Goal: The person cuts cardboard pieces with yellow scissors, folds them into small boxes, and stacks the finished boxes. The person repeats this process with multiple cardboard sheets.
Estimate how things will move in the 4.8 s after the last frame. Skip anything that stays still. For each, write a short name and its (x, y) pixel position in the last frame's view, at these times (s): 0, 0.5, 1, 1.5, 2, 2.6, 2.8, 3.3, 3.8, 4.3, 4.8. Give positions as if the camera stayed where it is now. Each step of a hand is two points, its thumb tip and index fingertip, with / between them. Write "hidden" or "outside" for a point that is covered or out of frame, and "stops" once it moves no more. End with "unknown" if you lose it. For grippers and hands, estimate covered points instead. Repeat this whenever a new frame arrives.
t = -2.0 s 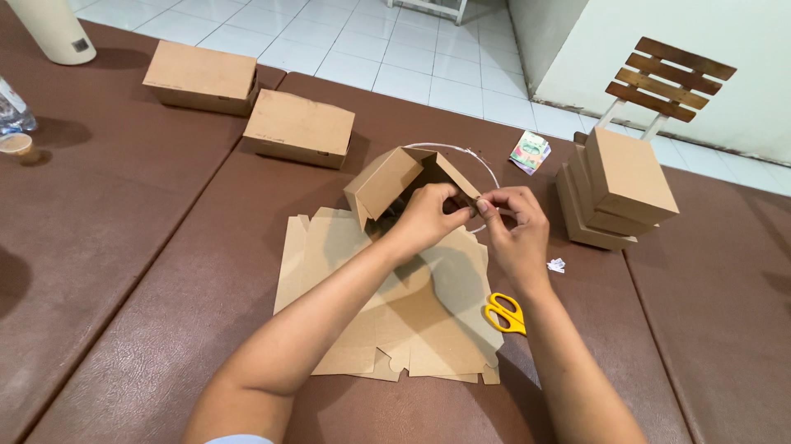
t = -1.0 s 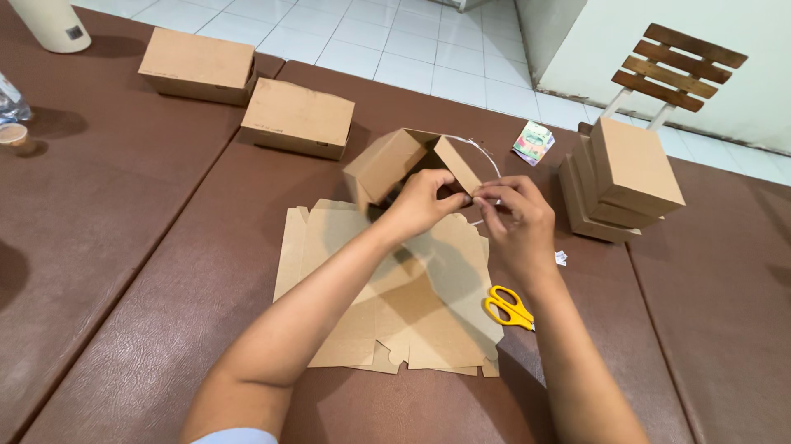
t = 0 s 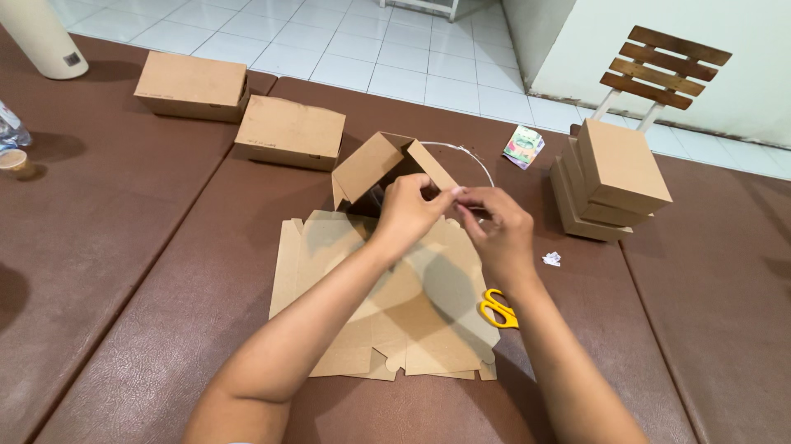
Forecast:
small brown cardboard box: (389, 170) (405, 149) (434, 217) (428, 242) (434, 231) (414, 223) (414, 224) (433, 213) (438, 195) (443, 194) (424, 166)
left hand: (457, 192)/(441, 202) (453, 205)/(443, 204) (484, 287)/(465, 283) (446, 178)/(432, 181) (464, 207)/(438, 207) (441, 183)/(423, 196) (435, 183)/(417, 198) (454, 194)/(449, 190) (455, 194)/(452, 194) (451, 189)/(449, 169) (447, 199)/(441, 174)
right hand: (460, 206)/(462, 194) (487, 196)/(486, 173) (462, 226)/(488, 186) (449, 227)/(472, 188) (460, 223)/(480, 185) (467, 221)/(462, 192) (470, 217)/(470, 185) (473, 221)/(477, 212) (472, 206)/(483, 208) (481, 196)/(488, 186) (457, 211)/(467, 203)

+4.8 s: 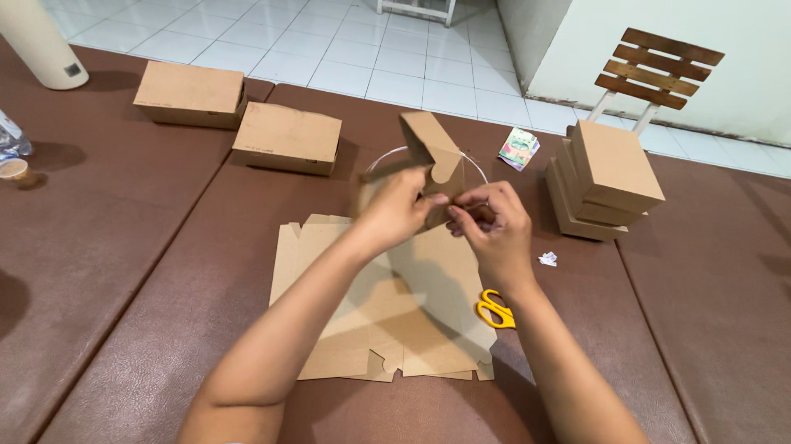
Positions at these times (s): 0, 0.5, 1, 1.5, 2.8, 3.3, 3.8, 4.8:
small brown cardboard box: (420, 166) (398, 233) (394, 226) (398, 230) (507, 176) (488, 178) (483, 199) (447, 229)
left hand: (443, 199)/(437, 174) (400, 210)/(418, 205) (422, 200)/(418, 202) (421, 196)/(415, 205) (469, 222)/(425, 132) (453, 215)/(445, 157) (453, 244)/(465, 179) (431, 195)/(431, 200)
right hand: (453, 210)/(463, 202) (431, 226)/(434, 188) (446, 215)/(446, 196) (452, 217)/(438, 209) (504, 194)/(504, 170) (497, 195)/(534, 149) (501, 189)/(502, 170) (471, 206)/(466, 201)

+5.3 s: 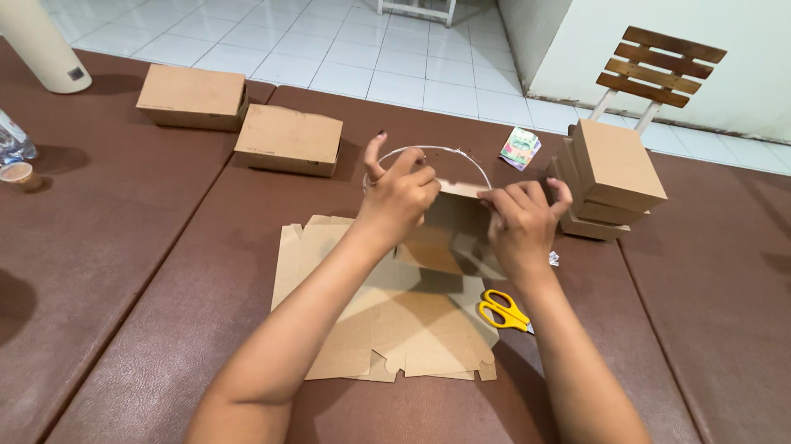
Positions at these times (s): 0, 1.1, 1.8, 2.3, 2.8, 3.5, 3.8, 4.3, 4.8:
small brown cardboard box: (451, 228) (439, 209) (459, 198) (481, 157) (470, 148) (457, 162) (457, 159) (452, 155) (495, 183)
left hand: (419, 185)/(427, 191) (389, 163)/(398, 166) (405, 158)/(414, 165) (434, 199)/(418, 168) (450, 212)/(427, 150) (471, 217)/(450, 155) (457, 211)/(465, 171) (466, 230)/(447, 151) (438, 184)/(429, 129)
right hand: (492, 196)/(484, 195) (501, 197)/(501, 175) (540, 191)/(519, 165) (567, 165)/(570, 152) (498, 196)/(513, 141) (479, 211)/(482, 163) (483, 204)/(482, 166) (469, 225)/(476, 167) (539, 224)/(555, 155)

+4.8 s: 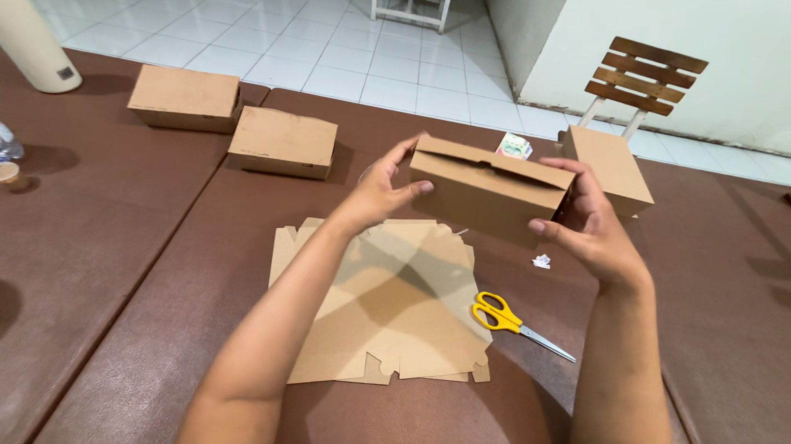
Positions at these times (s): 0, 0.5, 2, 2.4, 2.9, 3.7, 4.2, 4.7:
small brown cardboard box: (488, 187) (629, 126) (617, 128) (446, 135) (462, 159) (478, 194) (480, 205) (470, 210)
small brown cardboard box: (613, 168) (613, 168) (613, 168) (431, 188) (407, 166) (404, 185) stops
left hand: (431, 188)/(423, 134) (413, 219)/(398, 216) (419, 219)/(404, 215) (394, 148)/(412, 162) (415, 173)/(383, 131) (374, 155)/(388, 168) stops
right hand: (532, 228)/(547, 161) (640, 187)/(671, 142) (562, 181)/(677, 164) (428, 223)/(523, 160) (471, 200)/(462, 188) (502, 196)/(504, 175) (501, 193)/(486, 182) (488, 202)/(475, 192)

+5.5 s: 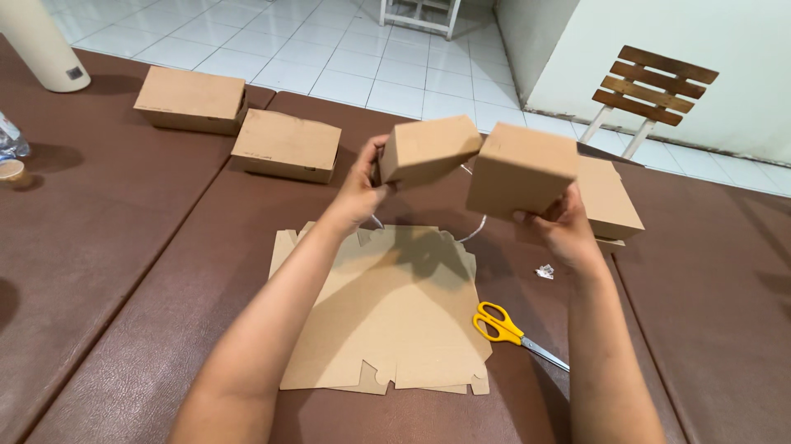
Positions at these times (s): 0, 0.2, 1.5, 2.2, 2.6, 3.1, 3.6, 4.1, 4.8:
small brown cardboard box: (523, 170) (530, 195) (684, 271) stops
small brown cardboard box: (429, 150) (431, 160) (454, 198) (416, 177) (424, 193) (412, 189) (404, 192) (417, 173) (456, 166)
small brown cardboard box: (606, 197) (606, 197) (606, 197) (474, 163) (479, 184) (487, 202) (479, 209) (604, 196) (587, 199)
left hand: (401, 184)/(398, 139) (390, 175)/(396, 139) (434, 192)/(433, 197) (406, 183)/(394, 167) (413, 182)/(385, 159) (380, 168)/(388, 172) (378, 167)/(391, 175) (398, 179)/(382, 152) (455, 208)/(403, 157)
right hand: (520, 213)/(538, 177) (529, 200)/(552, 175) (575, 218)/(651, 193) (489, 220)/(523, 169) (517, 202)/(505, 196) (523, 201)/(507, 184) (512, 201)/(500, 189) (644, 213)/(636, 224) (516, 209)/(508, 206)

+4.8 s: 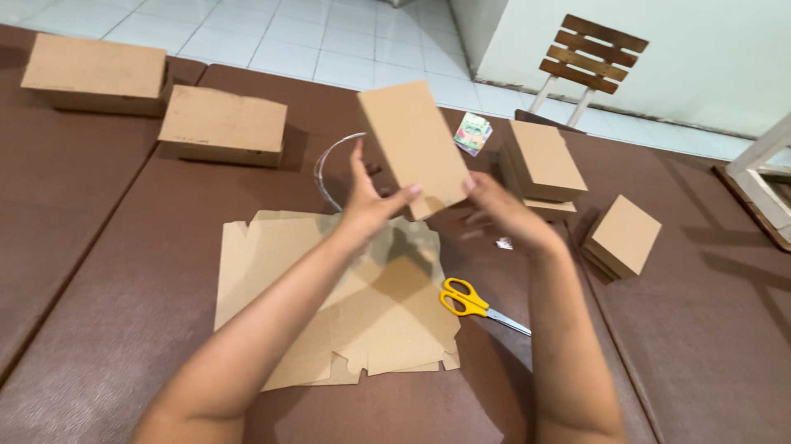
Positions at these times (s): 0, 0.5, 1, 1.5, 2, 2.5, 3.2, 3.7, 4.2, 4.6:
small brown cardboard box: (622, 237) (622, 237) (622, 237) (649, 205) (650, 149) (638, 155) (618, 159) (631, 155) (691, 111) (622, 118)
small brown cardboard box: (414, 148) (560, 101) (551, 148) (547, 140) (547, 140) (539, 143) (520, 147) (521, 126) (516, 93) (525, 123)
left hand: (416, 191)/(359, 140) (425, 236)/(424, 229) (393, 242)/(390, 249) (396, 241)/(393, 249) (444, 217)/(408, 237) (552, 151)/(521, 141) (509, 140)/(493, 125) (511, 112)/(486, 92) (520, 153)/(492, 105) (541, 179)/(515, 144)
right hand: (476, 189)/(468, 186) (602, 147)/(569, 154) (601, 176)/(596, 180) (607, 220)/(652, 220) (625, 169)/(649, 158) (593, 172)/(617, 163) (628, 168)/(630, 148) (649, 137)/(609, 135) (693, 145)/(706, 114) (633, 151)/(618, 128)

